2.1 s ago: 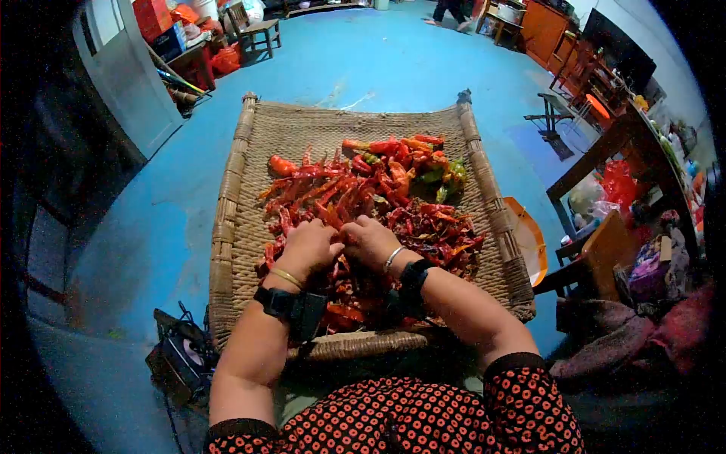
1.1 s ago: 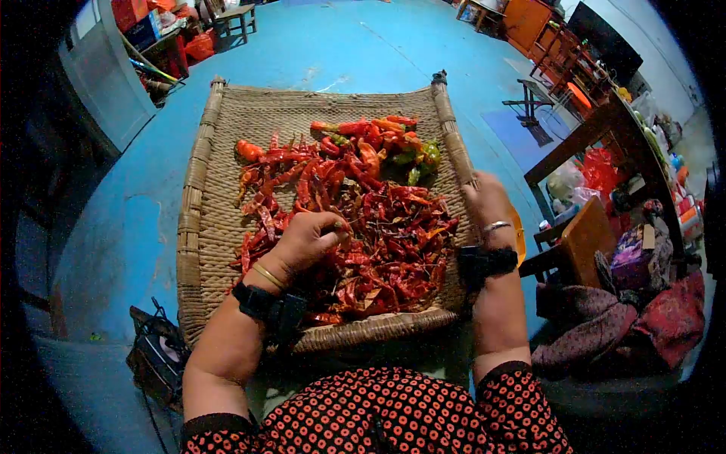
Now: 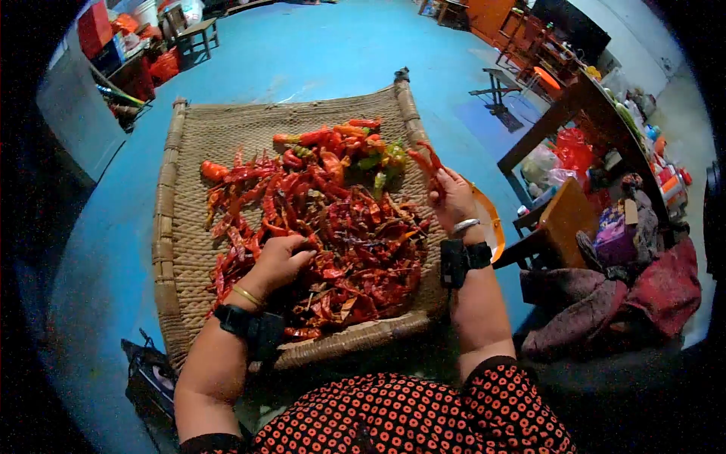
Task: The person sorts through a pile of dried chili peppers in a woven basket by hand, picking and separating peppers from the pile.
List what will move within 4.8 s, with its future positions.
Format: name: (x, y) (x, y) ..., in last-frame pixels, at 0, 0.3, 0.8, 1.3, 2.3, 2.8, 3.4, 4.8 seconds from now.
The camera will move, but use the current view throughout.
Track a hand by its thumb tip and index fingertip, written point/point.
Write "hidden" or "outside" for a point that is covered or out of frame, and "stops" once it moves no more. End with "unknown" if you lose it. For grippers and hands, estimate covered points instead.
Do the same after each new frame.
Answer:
pile of dried red chili peppers: (318, 236) (325, 239) (323, 239) (310, 244) (305, 237) (303, 236) (303, 239) (307, 229)
dried red chili pepper: (429, 159) (479, 165) (475, 192) hidden hidden hidden hidden hidden
left hand: (311, 250)/(307, 241) (313, 250)/(310, 243) (312, 251)/(308, 243) (275, 208)/(271, 199) (309, 256)/(309, 227) (305, 255)/(309, 244) (310, 266)/(313, 258) (311, 241)/(307, 250)
right hand: (439, 165)/(433, 162) (477, 174)/(473, 174) (495, 186)/(481, 176) (388, 235)/(382, 224) (353, 250)/(343, 229) (343, 270)/(341, 263) (455, 164)/(451, 163) (362, 220)/(357, 204)

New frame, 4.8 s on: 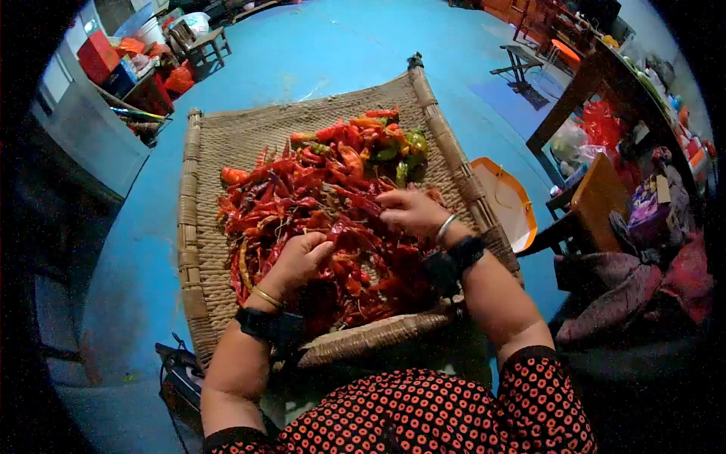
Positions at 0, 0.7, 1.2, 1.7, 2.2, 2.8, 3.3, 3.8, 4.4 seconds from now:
pile of dried red chili peppers: (327, 227) (321, 222) (319, 231) (322, 233) (326, 236) (333, 233) (343, 224) (341, 224) (342, 218)
dark red dried chili pepper: hidden (350, 212) (357, 203) (360, 207) (369, 206) (468, 153) hidden hidden hidden
slender dried red chili pepper: hidden hidden hidden (336, 225) (339, 227) (346, 234) (347, 230) (469, 146) hidden
left hand: (331, 239)/(328, 248) (326, 242)/(324, 230) (345, 250)/(345, 242) (350, 253)/(352, 246) (351, 251)/(354, 251) (346, 250)/(341, 253) (344, 242)/(347, 243) (348, 250)/(349, 240) (343, 244)/(348, 244)
right hand: (383, 213)/(378, 197) (364, 227)/(363, 209) (355, 221)/(355, 218) (351, 219)/(360, 231) (370, 214)/(367, 216) (475, 147)/(461, 150) (353, 246)/(348, 239) (457, 145)/(449, 152) (358, 237)/(354, 224)

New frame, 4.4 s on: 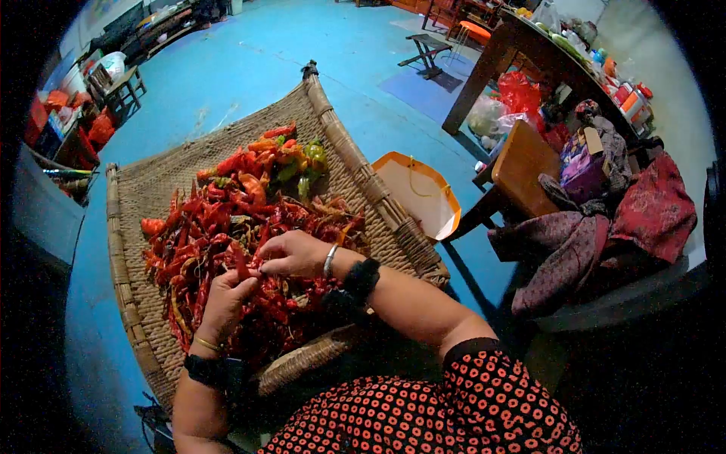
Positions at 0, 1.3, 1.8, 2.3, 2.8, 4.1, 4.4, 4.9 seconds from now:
pile of dried red chili peppers: (247, 250) (248, 268) (245, 270) (247, 268) (245, 268) (238, 258) stops
left hand: (254, 274)/(259, 274) (252, 277)/(257, 273) (263, 302)/(263, 291) (259, 294)/(255, 287) (256, 291)/(255, 286) (264, 288)/(270, 281) (259, 278)/(259, 267) (264, 269)/(257, 251)
right hand: (263, 266)/(259, 253) (343, 236)/(339, 228) (348, 242)/(345, 238) (383, 182)/(386, 170) (298, 281)/(300, 267) (273, 286)/(264, 276) (344, 159)/(341, 151) (309, 214)/(301, 200)

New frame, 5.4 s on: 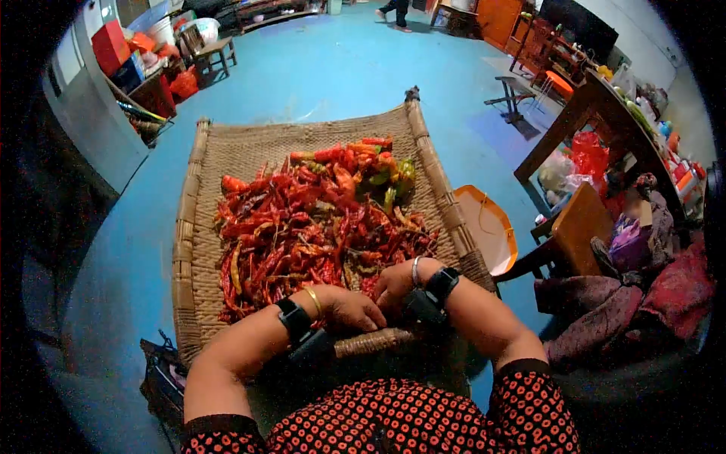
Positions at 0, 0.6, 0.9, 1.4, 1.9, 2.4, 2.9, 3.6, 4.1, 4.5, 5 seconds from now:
left hand: (373, 328)/(382, 328) (353, 267)/(354, 253) (323, 241)/(324, 230) (342, 284)/(344, 276) (343, 287)/(347, 279) (355, 306)/(364, 297) (352, 285)/(357, 280) (348, 273)/(352, 267) (318, 238)/(319, 222) (325, 261)/(330, 248) (321, 241)/(323, 219)
right hand: (379, 304)/(379, 303) (372, 242)/(368, 234) (376, 239)/(373, 230) (377, 271)/(361, 263) (382, 267)/(369, 261) (381, 253)/(379, 251) (430, 170)/(427, 173) (481, 177)/(484, 175) (373, 232)/(362, 218) (381, 243)/(376, 238) (367, 222)/(362, 214)

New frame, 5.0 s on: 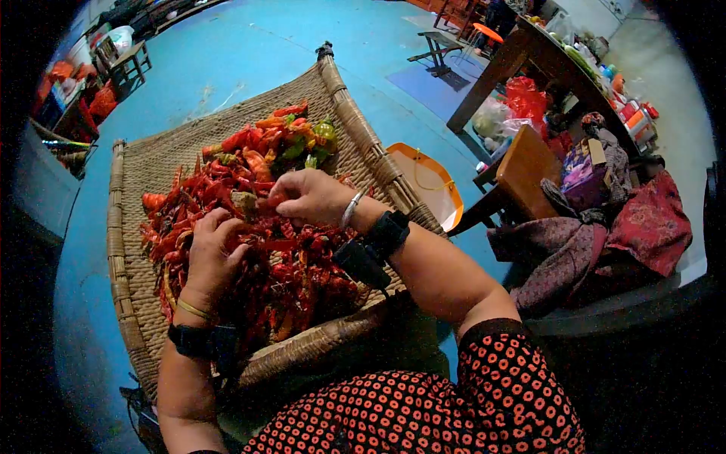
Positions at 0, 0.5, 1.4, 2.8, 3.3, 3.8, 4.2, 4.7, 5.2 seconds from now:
pile of dried red chili peppers: (250, 244) (251, 243) (256, 242) (229, 247) (220, 235) (225, 237) (219, 247) (216, 245) (243, 238)
left hand: (239, 240)/(235, 216) (260, 245)/(262, 227) (255, 239)/(260, 230) (251, 244)/(252, 227) (232, 243)/(233, 241) (229, 247)/(229, 238) (243, 244)/(243, 243) (247, 232)/(248, 231) (253, 235)/(252, 242)
right hand: (280, 209)/(274, 200) (274, 227)/(275, 217) (418, 136)/(422, 149) (386, 140)/(391, 125) (274, 236)/(266, 227) (289, 231)/(289, 224) (271, 231)/(266, 222) (280, 190)/(273, 186) (407, 125)/(412, 116)

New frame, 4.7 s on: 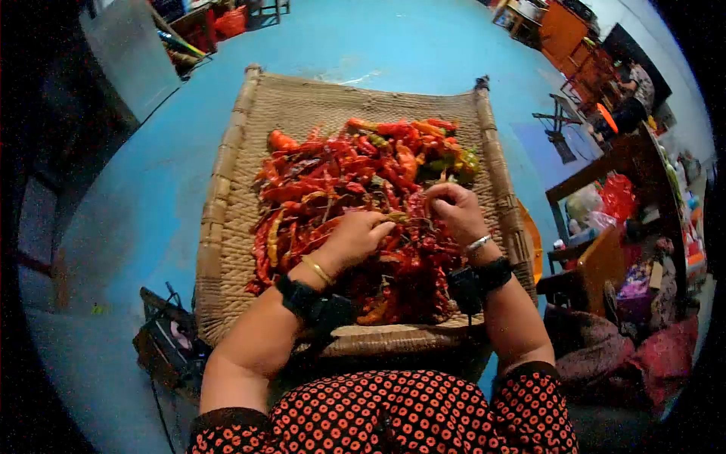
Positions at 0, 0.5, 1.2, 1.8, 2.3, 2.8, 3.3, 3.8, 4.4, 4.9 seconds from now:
pile of dried red chili peppers: (349, 218) (380, 224) (380, 224) (381, 228) (375, 227) (387, 223) (388, 219) (385, 226) (373, 228) (376, 223)
yellowish dried chili pepper: (395, 217) (403, 226) (413, 227) hidden hidden hidden hidden hidden hidden hidden
left hand: (391, 222)/(387, 220) (399, 228)/(389, 233) (405, 241)/(406, 237) (390, 254)/(395, 239) (384, 262)/(394, 249) (401, 248)/(404, 231) (407, 227)/(407, 240) (395, 234)/(393, 228) (388, 239)/(400, 220) (384, 240)/(393, 226)
right hand: (435, 200)/(429, 193) (547, 195)/(551, 188) (429, 225)/(428, 219) (477, 206)/(478, 192) (435, 239)/(431, 231) (427, 232)/(418, 225) (461, 207)/(452, 197) (529, 190)/(533, 181) (434, 232)/(438, 227) (443, 228)/(437, 223)

